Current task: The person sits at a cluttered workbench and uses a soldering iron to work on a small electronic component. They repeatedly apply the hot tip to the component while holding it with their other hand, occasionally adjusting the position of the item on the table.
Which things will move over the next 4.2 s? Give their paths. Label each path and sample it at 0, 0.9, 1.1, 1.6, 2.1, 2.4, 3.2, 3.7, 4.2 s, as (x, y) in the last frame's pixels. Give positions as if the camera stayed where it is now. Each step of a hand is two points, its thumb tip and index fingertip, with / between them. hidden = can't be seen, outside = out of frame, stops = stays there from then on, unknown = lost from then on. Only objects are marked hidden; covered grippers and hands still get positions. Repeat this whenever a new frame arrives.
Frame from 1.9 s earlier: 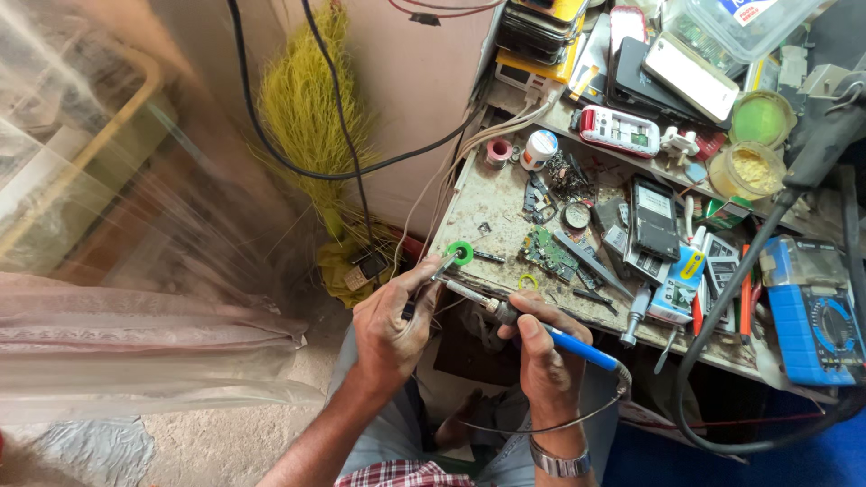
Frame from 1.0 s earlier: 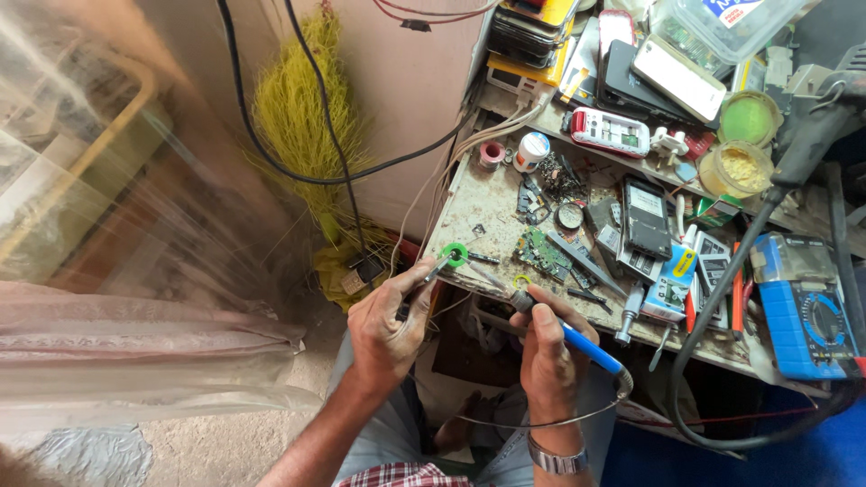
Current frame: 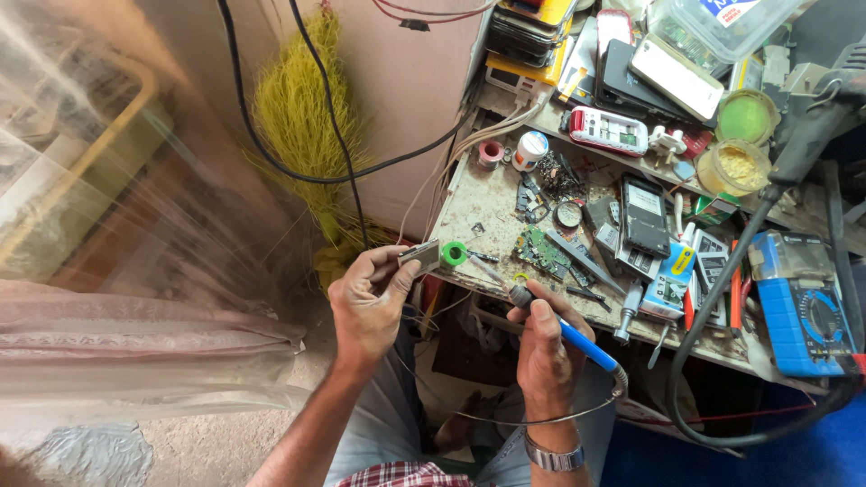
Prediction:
blue-handled soldering iron: (544, 314) (597, 389) (607, 389) (636, 391) (678, 412) (688, 412) (684, 409) (694, 412) (697, 410)
flat square silver component: (419, 257) (470, 212) (477, 204) stops
left hand: (414, 265)/(407, 248) (473, 199)/(481, 190) (466, 219)/(472, 202) (454, 215)/(477, 204) (569, 240)/(566, 240) (577, 238)/(578, 233) (568, 253)/(574, 238) (580, 252)/(577, 245) (578, 250)/(559, 250)
right hand: (542, 306)/(533, 284) (600, 388)/(593, 358) (609, 388)/(602, 358) (633, 395)/(635, 363) (678, 425)/(688, 394) (693, 425)/(700, 394) (692, 424)/(694, 389) (703, 432)/(705, 394) (706, 430)/(706, 392)

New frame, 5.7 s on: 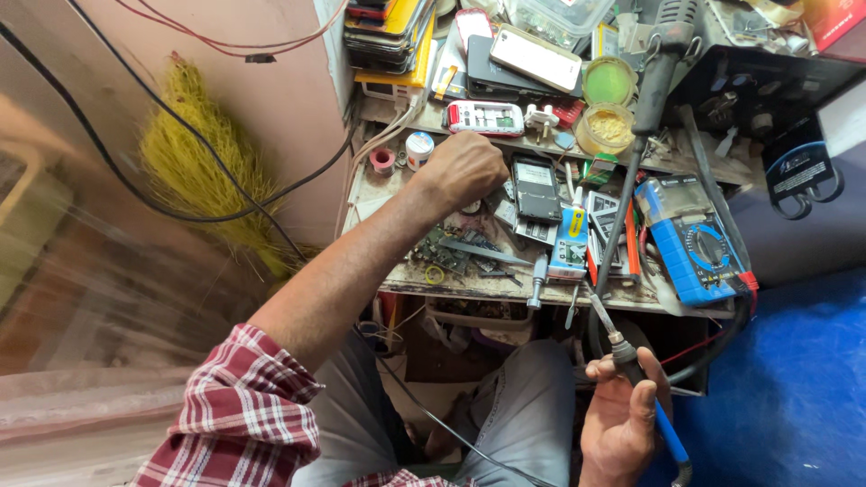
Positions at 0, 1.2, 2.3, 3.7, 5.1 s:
blue-handled soldering iron: (635, 376) (617, 363) (491, 337) (461, 349) (461, 363)
left hand: (483, 168)/(471, 179) (428, 233)/(415, 218) (403, 385)/(391, 347) (406, 366)/(425, 371) (411, 381)/(409, 370)
right hand: (652, 396)/(643, 358) (614, 375)/(623, 346) (452, 343)/(477, 318) (426, 367)/(446, 335) (427, 378)/(446, 349)

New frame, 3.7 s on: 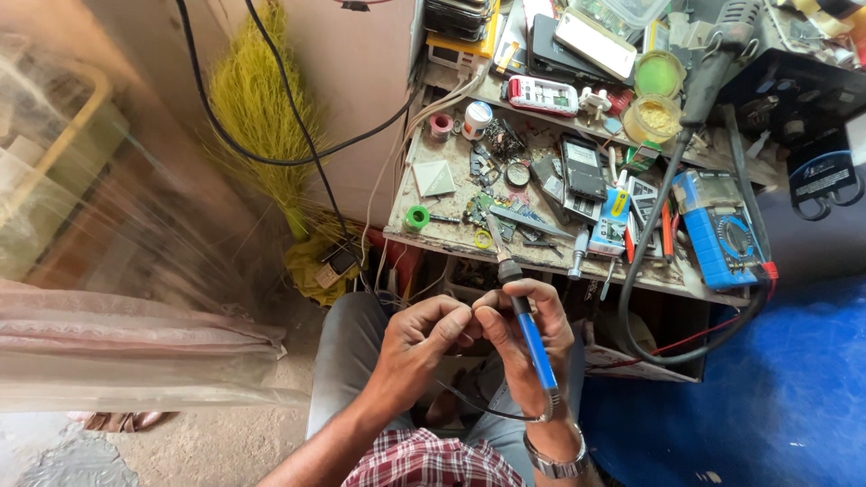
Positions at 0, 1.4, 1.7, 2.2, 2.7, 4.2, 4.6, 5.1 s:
blue-handled soldering iron: (520, 302) (522, 312) (525, 318) (509, 350) (510, 370) (518, 327) stops
short thin red wire: (472, 310) (475, 319) (474, 324) (459, 351) (462, 368) (478, 337) stops
left hand: (462, 314)/(476, 323) (469, 327)/(468, 317) (465, 331)/(470, 335) (448, 355)/(456, 360) (452, 368)/(461, 374) (470, 346)/(470, 342) (473, 347)/(472, 344) (465, 339)/(471, 348)
right hand: (484, 316)/(505, 288) (487, 325)/(508, 298) (485, 331)/(513, 302) (467, 363)/(497, 335) (470, 384)/(498, 353) (485, 337)/(508, 314) stops

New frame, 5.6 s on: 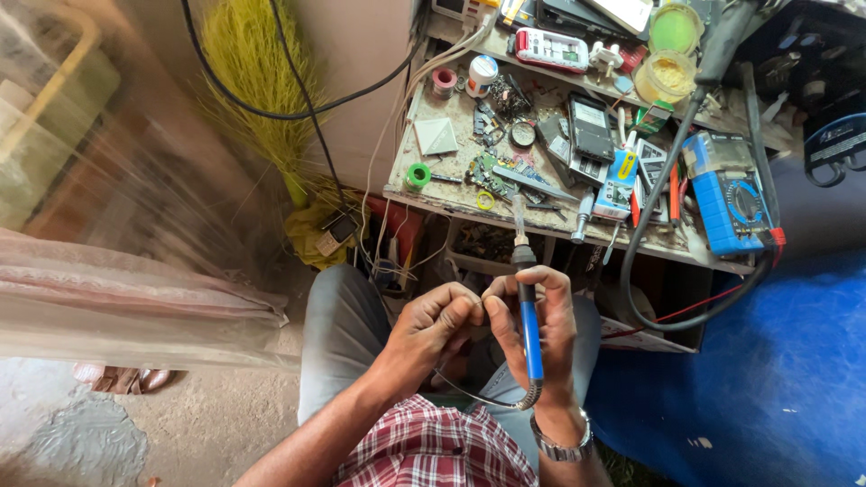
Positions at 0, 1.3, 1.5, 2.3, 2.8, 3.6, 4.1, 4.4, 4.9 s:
blue-handled soldering iron: (526, 289) (539, 292) (535, 292) (523, 296) (546, 289) (518, 293) (518, 291) (526, 285) (510, 282)
short thin red wire: (482, 302) (491, 307) (486, 304) (478, 296) (458, 281) (470, 298) (466, 299) (451, 292) (460, 293)
left hand: (468, 303)/(476, 317) (473, 306)/(482, 317) (468, 294)/(481, 310) (460, 288)/(472, 293) (448, 286)/(458, 286) (459, 305)/(463, 301) (449, 301)/(459, 298) (435, 291)/(444, 290) (442, 298)/(451, 294)
right hand: (491, 304)/(517, 274) (502, 308)/(533, 276) (497, 308)/(526, 277) (487, 305)/(515, 280) (508, 297)/(540, 275) (479, 307)/(510, 281) (480, 305)/(509, 277) (488, 299)/(519, 272) (472, 299)/(502, 268)

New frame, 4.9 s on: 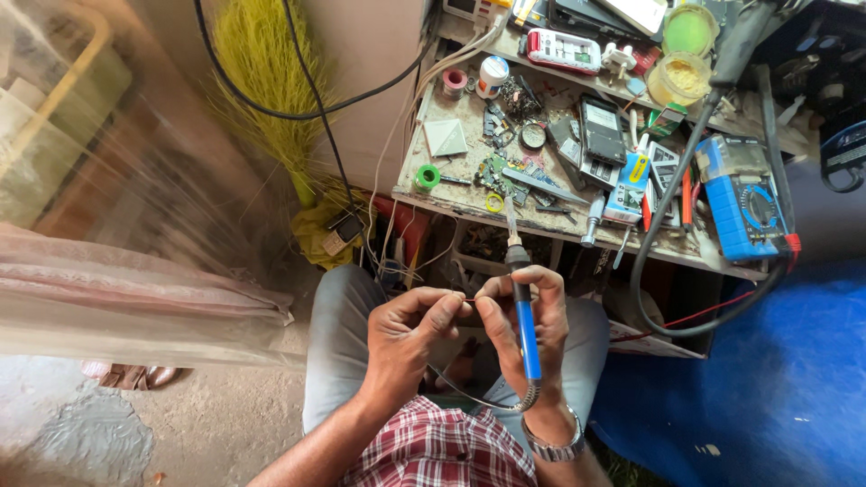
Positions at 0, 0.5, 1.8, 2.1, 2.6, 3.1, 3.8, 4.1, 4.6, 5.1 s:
blue-handled soldering iron: (521, 289) (536, 285) (486, 147) (474, 133) (469, 122) (476, 114) (494, 126) (474, 134) (474, 132) (494, 121)
short thin red wire: (470, 299) (454, 291) (412, 158) (416, 146) (421, 143) (441, 126) (413, 128) (417, 134) (425, 118) (437, 118)
left hand: (451, 304)/(460, 299) (436, 295)/(445, 291) (398, 149)/(405, 153) (401, 140)/(410, 146) (403, 134)/(413, 145) (430, 125)/(438, 131) (405, 126)/(411, 130) (411, 134)/(417, 140) (417, 117)/(423, 120) (445, 107)/(448, 105)
right hand: (482, 306)/(513, 275) (497, 301)/(530, 271) (473, 163)/(468, 140) (463, 157)/(455, 123) (459, 153)/(453, 117) (469, 136)/(458, 111) (477, 155)/(476, 122) (457, 164)/(454, 130) (463, 168)/(456, 125) (468, 148)/(483, 112)

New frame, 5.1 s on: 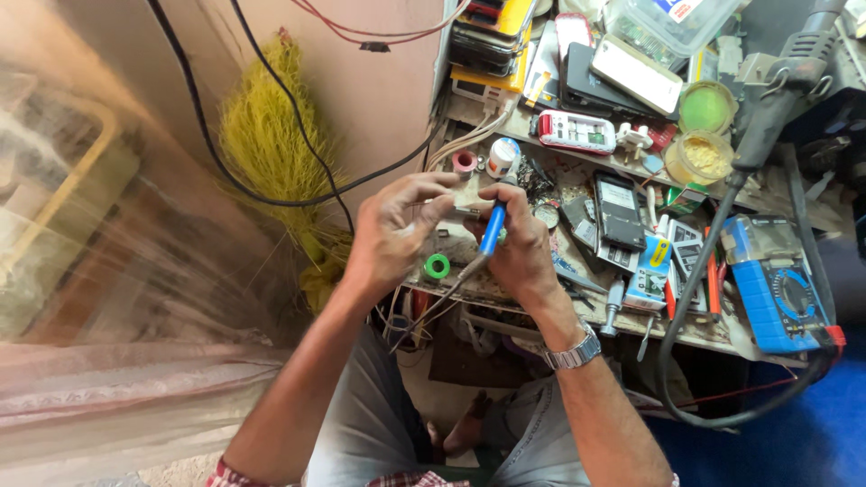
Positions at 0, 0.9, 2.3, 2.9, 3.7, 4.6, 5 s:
blue-handled soldering iron: (501, 200) (583, 222) (600, 248) (576, 270) (552, 272) (498, 202) (554, 247)
short thin red wire: (441, 201) (464, 202) (464, 201) (469, 204) (468, 203) (473, 207) (473, 212)
left hand: (448, 200)/(452, 195) (461, 204)/(456, 197) (458, 203)/(453, 197) (460, 205)/(456, 196) (461, 198)/(457, 197) (464, 212)/(462, 201) (467, 213)/(462, 206)
right hand: (473, 225)/(489, 193) (591, 214)/(564, 197) (625, 251)/(592, 230) (596, 269)/(576, 238) (538, 275)/(551, 246) (479, 211)/(495, 180) (535, 254)/(545, 227)

